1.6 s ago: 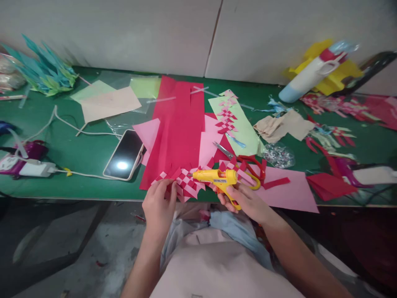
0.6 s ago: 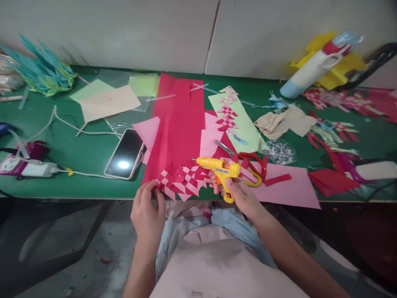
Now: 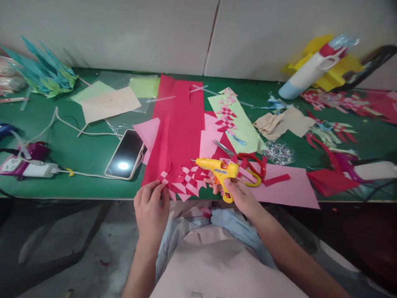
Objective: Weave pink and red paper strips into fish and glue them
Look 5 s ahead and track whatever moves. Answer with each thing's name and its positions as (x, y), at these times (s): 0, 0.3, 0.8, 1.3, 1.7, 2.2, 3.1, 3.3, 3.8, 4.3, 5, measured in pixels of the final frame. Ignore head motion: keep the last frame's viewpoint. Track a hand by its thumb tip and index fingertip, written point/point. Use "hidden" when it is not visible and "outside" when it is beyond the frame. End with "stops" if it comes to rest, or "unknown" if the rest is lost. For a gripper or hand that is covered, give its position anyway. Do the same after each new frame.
yellow hot glue gun: (222, 171) (222, 171) (221, 171) (214, 179) (207, 181) (205, 181) (207, 181) (208, 181) (216, 168) (219, 156) (224, 159)
left hand: (165, 190)/(166, 184) (170, 193)/(176, 184) (181, 195)/(184, 183) (178, 195)/(178, 181) stops
right hand: (223, 178)/(214, 190) (224, 178)/(214, 191) (223, 179)/(215, 192) (218, 185)/(216, 199) (210, 187)/(213, 202) (207, 188)/(213, 201) (210, 190)/(215, 203) (211, 189)/(214, 203) (217, 179)/(217, 181) (223, 162)/(228, 154) (201, 180)/(199, 181)

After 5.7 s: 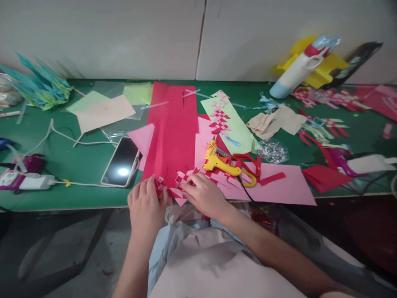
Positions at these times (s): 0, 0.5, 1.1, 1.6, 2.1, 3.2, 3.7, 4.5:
left hand: (164, 189)/(156, 177) (163, 183)/(160, 183) (170, 183)/(161, 183) (169, 183)/(161, 181) (170, 182)/(163, 183) stops
right hand: (183, 191)/(181, 188) (184, 191)/(181, 187) (185, 190)/(183, 187) (185, 190)/(184, 186) (187, 190)/(180, 186) (187, 191)/(175, 183) (186, 191)/(176, 183) (190, 190)/(191, 178)

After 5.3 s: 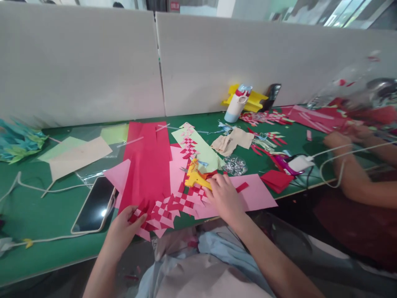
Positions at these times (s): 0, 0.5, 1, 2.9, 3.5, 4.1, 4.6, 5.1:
yellow hot glue gun: (196, 177) (241, 167) (237, 166) stops
chain of woven pink and red paper fish: (171, 205) (176, 203) (175, 204) (176, 200) (172, 196) stops
left hand: (148, 213)/(141, 212) (149, 213)/(142, 212) (150, 214)/(142, 214) (142, 192)/(140, 189) (143, 188)/(143, 186) (152, 191)/(150, 191) stops
right hand: (205, 186)/(208, 184) (244, 178)/(249, 178) (229, 181)/(234, 174) unknown

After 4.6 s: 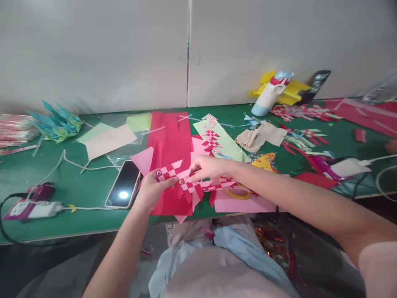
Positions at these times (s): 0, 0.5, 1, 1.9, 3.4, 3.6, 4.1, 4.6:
chain of woven pink and red paper fish: (197, 185) (197, 185) (198, 185) (198, 185) (204, 181) (208, 174) (209, 138) (209, 126)
left hand: (179, 177)/(176, 173) (179, 178)/(176, 175) (181, 181)/(178, 178) (179, 179)/(177, 181) (186, 174)/(184, 170) (192, 166)/(188, 160) (203, 129)/(192, 130) (206, 100)/(194, 101)
right hand: (188, 182)/(194, 184) (186, 178)/(193, 181) (186, 182)/(192, 180) (183, 178)/(189, 180) (191, 172)/(193, 174) (194, 162)/(195, 162) (240, 154)/(228, 140) (229, 154)/(223, 139)

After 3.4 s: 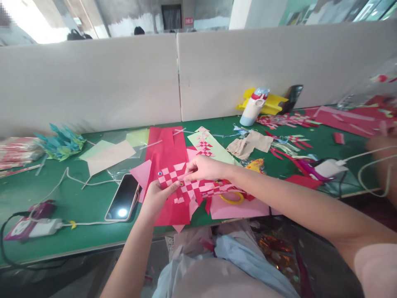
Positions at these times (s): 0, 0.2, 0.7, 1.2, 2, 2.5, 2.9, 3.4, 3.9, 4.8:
chain of woven pink and red paper fish: (197, 189) (200, 181) (201, 149) (199, 139) (179, 168) (183, 176) (183, 177) (185, 176) (185, 179) (186, 183)
left hand: (180, 182)/(179, 180) (185, 175)/(182, 170) (191, 142)/(184, 144) (190, 121)/(182, 122) (155, 174)/(149, 174) (162, 182)/(157, 180) (160, 184)/(158, 183) (164, 183)/(160, 182) (164, 186)/(160, 184) (165, 191)/(160, 189)
right hand: (185, 181)/(187, 182) (186, 171)/(188, 171) (227, 162)/(217, 150) (219, 163)/(213, 149) (213, 164)/(214, 160) (217, 164)/(223, 161) (217, 166)/(220, 161) (221, 164)/(227, 163) (220, 166)/(221, 165) (222, 180)/(217, 167)

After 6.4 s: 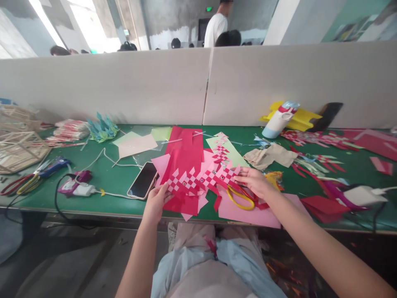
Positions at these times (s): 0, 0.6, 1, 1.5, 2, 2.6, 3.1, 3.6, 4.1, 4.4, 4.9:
left hand: (170, 181)/(170, 184) (159, 194)/(158, 192) (159, 195)/(158, 192) (159, 193)/(159, 193) (173, 196)/(175, 193) (186, 197)/(188, 190) (177, 190)/(175, 183) (177, 190)/(171, 182) (177, 185)/(170, 178) (175, 185)/(169, 178) (168, 187)/(162, 180)
right hand: (232, 179)/(232, 171) (231, 180)/(230, 172) (230, 178)/(230, 171) (231, 177)/(231, 171) (239, 173)/(238, 166) (216, 196)/(210, 190) (243, 174)/(239, 174) (237, 174)/(239, 181) (232, 174)/(233, 176) (235, 176)/(236, 177) (234, 185)/(233, 179)

